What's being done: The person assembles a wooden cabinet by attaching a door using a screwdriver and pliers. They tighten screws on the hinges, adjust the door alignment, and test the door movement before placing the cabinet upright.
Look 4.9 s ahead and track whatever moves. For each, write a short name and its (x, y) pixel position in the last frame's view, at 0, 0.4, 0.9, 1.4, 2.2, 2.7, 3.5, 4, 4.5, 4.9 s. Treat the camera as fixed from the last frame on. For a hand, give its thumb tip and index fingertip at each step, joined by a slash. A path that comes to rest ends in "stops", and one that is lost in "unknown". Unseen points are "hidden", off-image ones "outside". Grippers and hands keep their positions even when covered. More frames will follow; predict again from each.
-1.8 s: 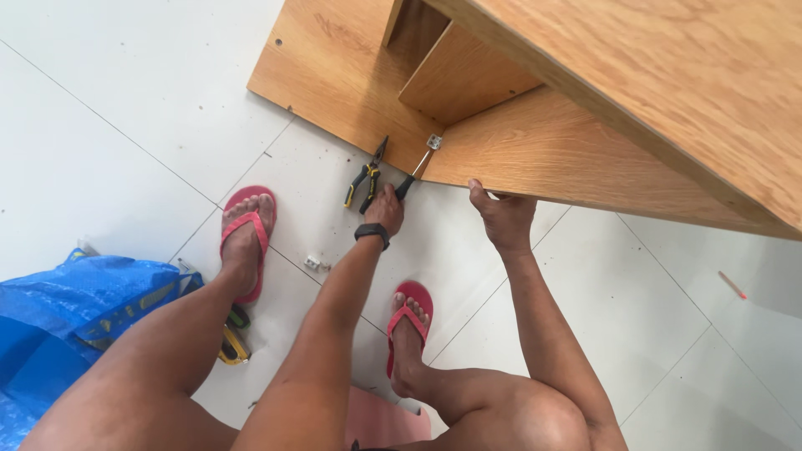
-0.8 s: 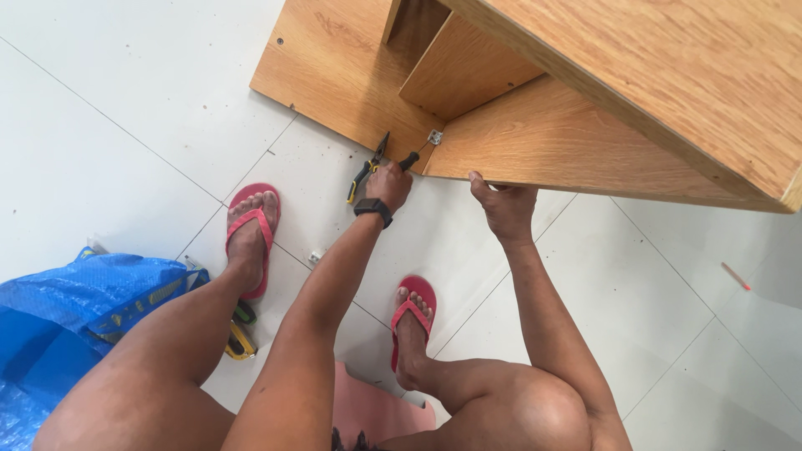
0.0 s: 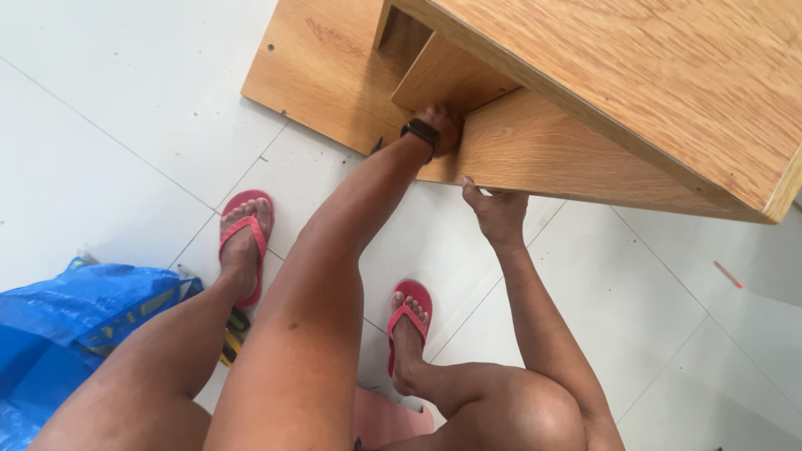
left hand: (454, 133)/(454, 126) (444, 140)/(438, 140) (444, 139)/(440, 140) (445, 121)/(435, 122) (428, 133)/(427, 130) (428, 132)/(428, 128) (426, 137)/(426, 129) (425, 133)/(426, 127) (452, 139)/(446, 133) (456, 126)/(446, 121)

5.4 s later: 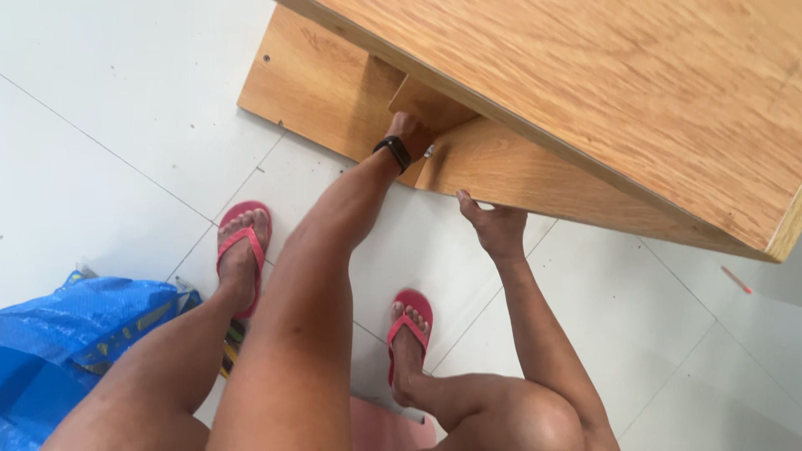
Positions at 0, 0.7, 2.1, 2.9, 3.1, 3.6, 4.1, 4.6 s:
yellow and black needle-nose pliers: (361, 184) (361, 184) (399, 168) (402, 170) (403, 169) (403, 170) (403, 170) (404, 187)
left hand: (423, 146)/(417, 147) (326, 205)/(310, 200) (406, 188)/(393, 195) (403, 185)/(392, 196) (403, 183)/(393, 198) (421, 155)/(412, 163) (406, 165)/(400, 175) (404, 181)/(407, 193)

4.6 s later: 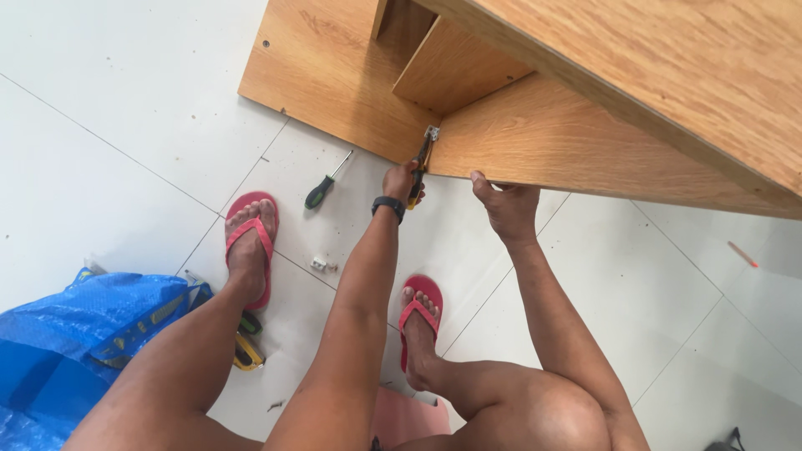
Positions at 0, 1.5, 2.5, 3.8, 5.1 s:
screwdriver with black and green handle: (328, 180) (328, 180) (366, 149) hidden hidden
yellow and black needle-nose pliers: (420, 167) (423, 156) (436, 165) (433, 173) (430, 178)
left hand: (414, 160)/(418, 173) (426, 168)/(412, 176) (363, 164)/(356, 153) (436, 118)/(430, 102) (445, 114)/(437, 99)
right hand: (474, 175)/(482, 168) (421, 187)/(406, 185) (425, 176)/(408, 192) stops

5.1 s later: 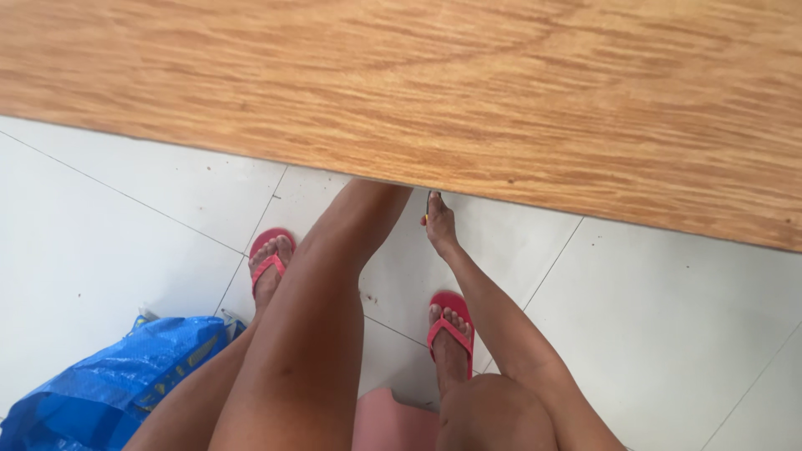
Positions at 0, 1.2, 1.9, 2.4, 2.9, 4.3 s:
screwdriver with black and green handle: hidden hidden hidden (432, 128) (407, 204) (490, 133)
yellow and black needle-nose pliers: (434, 194) (443, 175) (437, 182) (397, 215) (397, 215) (404, 230)
left hand: (450, 122)/(442, 107) (447, 121)/(437, 109) (450, 123)/(439, 113) (433, 127)/(421, 121) (423, 195)/(432, 197) (399, 246)/(388, 227)
right hand: (434, 192)/(422, 204) (442, 182)/(433, 190) (438, 185)/(430, 199) (458, 198)/(464, 183) (417, 246)/(423, 202) (491, 128)/(488, 119)

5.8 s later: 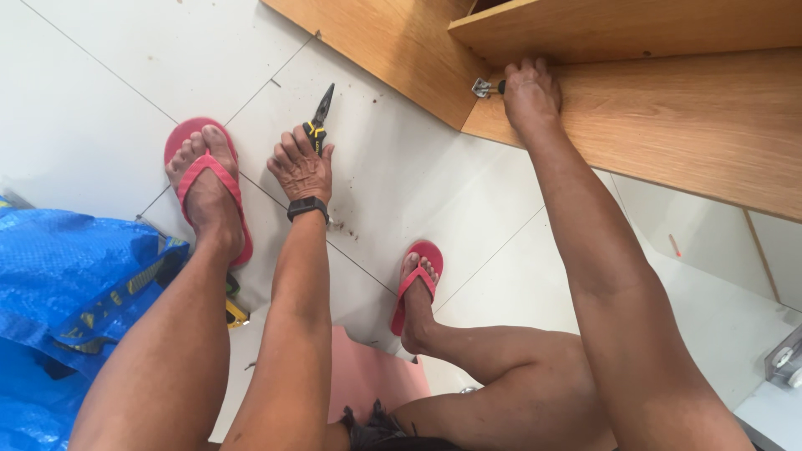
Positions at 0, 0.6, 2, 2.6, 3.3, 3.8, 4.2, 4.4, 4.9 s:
yellow and black needle-nose pliers: (315, 130) (340, 130) (381, 83) stops
left hand: (334, 150)/(298, 127) (349, 145)/(324, 120) (371, 89)/(366, 68) stops
right hand: (514, 87)/(511, 81) (517, 90)/(514, 80) (511, 99)/(509, 87) (513, 100)/(511, 86) (512, 96)/(512, 70) (489, 93)/(503, 75) (494, 90)/(499, 84) stops

